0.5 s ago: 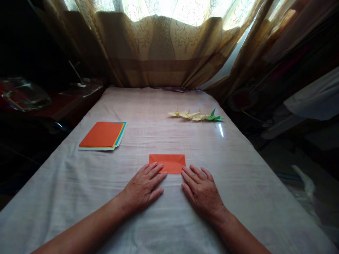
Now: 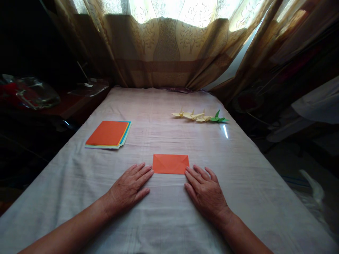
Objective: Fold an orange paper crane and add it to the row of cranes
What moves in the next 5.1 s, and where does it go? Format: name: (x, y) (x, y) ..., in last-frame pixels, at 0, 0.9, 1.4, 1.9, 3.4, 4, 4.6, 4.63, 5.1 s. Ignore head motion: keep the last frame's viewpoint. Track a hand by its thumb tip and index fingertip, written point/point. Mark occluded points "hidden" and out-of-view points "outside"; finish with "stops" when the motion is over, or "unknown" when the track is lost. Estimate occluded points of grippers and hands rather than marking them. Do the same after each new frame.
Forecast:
orange origami paper sheet: (171, 164) (171, 163) (170, 167) (171, 163) (176, 160) (176, 158) stops
left hand: (147, 189)/(154, 173) (156, 163)/(153, 154) (155, 165)/(154, 162) (160, 162)/(159, 164) (163, 178)/(169, 171) (166, 171)/(168, 170) (167, 170)/(180, 162) (169, 173)/(180, 164) (180, 190)/(186, 175)
right hand: (187, 181)/(183, 173) (190, 166)/(188, 154) (184, 166)/(183, 153) (182, 164)/(180, 152) (199, 172)/(190, 168) (193, 177)/(190, 178) (196, 176)/(194, 179) stops

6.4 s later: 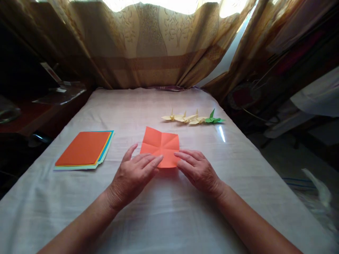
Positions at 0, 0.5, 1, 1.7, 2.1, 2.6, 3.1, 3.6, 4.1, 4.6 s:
orange origami paper sheet: (161, 149) (167, 158) (164, 161) stops
left hand: (155, 166)/(163, 159) (158, 175)/(161, 176) (161, 191)/(174, 186) (177, 204)/(180, 182) (176, 204)/(180, 181) (177, 205)/(180, 180) (177, 207)/(180, 180) (176, 204)/(181, 179) stops
right hand: (181, 165)/(176, 167) (190, 174)/(187, 173) (187, 176)/(185, 177) (192, 173)/(190, 174) (193, 174)/(189, 174) (194, 175)/(188, 174) (194, 176)/(189, 175) (198, 176)/(191, 172) (186, 181)/(180, 173) (191, 181)/(185, 174)

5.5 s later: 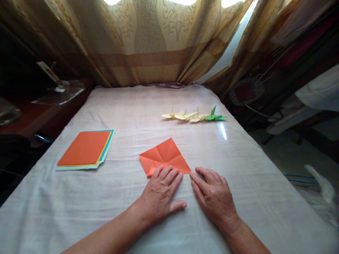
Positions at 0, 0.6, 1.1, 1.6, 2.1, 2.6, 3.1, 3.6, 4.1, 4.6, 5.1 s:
orange origami paper sheet: (164, 159) (164, 159) (165, 160) (164, 160) (164, 158) (167, 157) (161, 166) (161, 172) (161, 169) (159, 167) (159, 168)
left hand: (187, 208)/(182, 177) (173, 207)/(173, 177) (155, 207)/(160, 177) (146, 201)/(147, 173) (180, 199)/(174, 170) (166, 176)/(169, 168) (147, 167)/(154, 171) (149, 185)/(157, 174) (148, 191)/(158, 187) (145, 191)/(154, 183) (147, 195)/(153, 183)
right hand: (196, 181)/(190, 174) (195, 180)/(190, 173) (196, 180)/(190, 173) (195, 181)/(190, 173) (196, 180)/(189, 173) (191, 161)/(181, 158) (183, 167)/(174, 162) (175, 183)/(173, 185) (176, 175)/(175, 176) (166, 163)/(169, 165) (167, 163)/(169, 166)

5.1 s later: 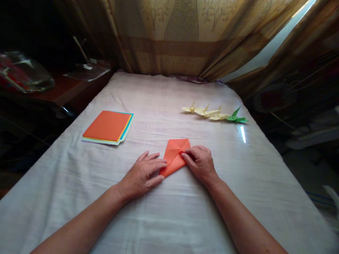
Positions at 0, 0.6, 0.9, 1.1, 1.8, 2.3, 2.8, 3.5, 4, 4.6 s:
left hand: (161, 177)/(167, 168) (160, 176)/(169, 172) (160, 177)/(169, 172) (160, 176)/(169, 172) (161, 177)/(168, 173) (159, 179)/(167, 174) (159, 183)/(165, 173) (168, 210)/(173, 176) (148, 209)/(155, 184) (167, 206)/(172, 174)
right hand: (183, 153)/(183, 156) (183, 152)/(184, 155) (184, 152)/(185, 155) (184, 152)/(185, 152) (182, 153)/(177, 151) (178, 154)/(177, 152) (177, 153)/(177, 152) (178, 154)/(177, 152) (177, 154)/(177, 153) (182, 152)/(179, 151)

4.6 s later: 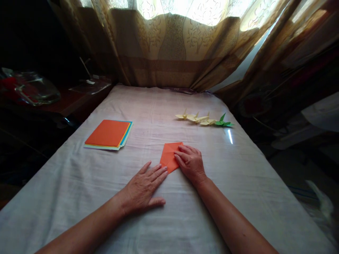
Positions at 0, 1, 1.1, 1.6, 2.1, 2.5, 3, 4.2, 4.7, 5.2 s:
orange origami paper sheet: (169, 157) (172, 155) (172, 154) (170, 158) (169, 158) (170, 158) (174, 161) (172, 163) stops
left hand: (165, 204)/(169, 174) (164, 202)/(171, 174) (164, 203)/(170, 174) (164, 203)/(169, 174) (164, 201)/(170, 174) (160, 184)/(165, 171) (161, 169)/(163, 163) (161, 158)/(161, 161) (145, 164)/(154, 161) (153, 170)/(158, 164)
right hand: (177, 154)/(175, 153) (174, 175)/(171, 157) (167, 174)/(163, 158) (168, 157)/(164, 145) (168, 159)/(164, 147) (178, 157)/(177, 152) (191, 171)/(185, 170) (184, 177)/(179, 173) (187, 178)/(181, 174) (190, 176)/(185, 171)

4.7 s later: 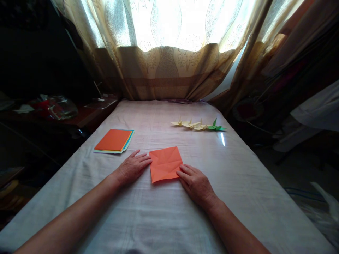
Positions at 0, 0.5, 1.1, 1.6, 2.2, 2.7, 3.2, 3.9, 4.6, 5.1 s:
left hand: (144, 165)/(152, 162) (150, 170)/(155, 165) (156, 172)/(160, 172) (158, 174)/(161, 174) (156, 170)/(157, 171) (149, 166)/(147, 169) (168, 192)/(172, 174) (168, 197)/(170, 173) (165, 199)/(168, 173) (165, 199)/(168, 173)
right hand: (181, 177)/(176, 174) (183, 175)/(179, 171) (176, 176)/(171, 172) (178, 175)/(175, 174) (176, 177)/(174, 178) (177, 167)/(178, 172) stops

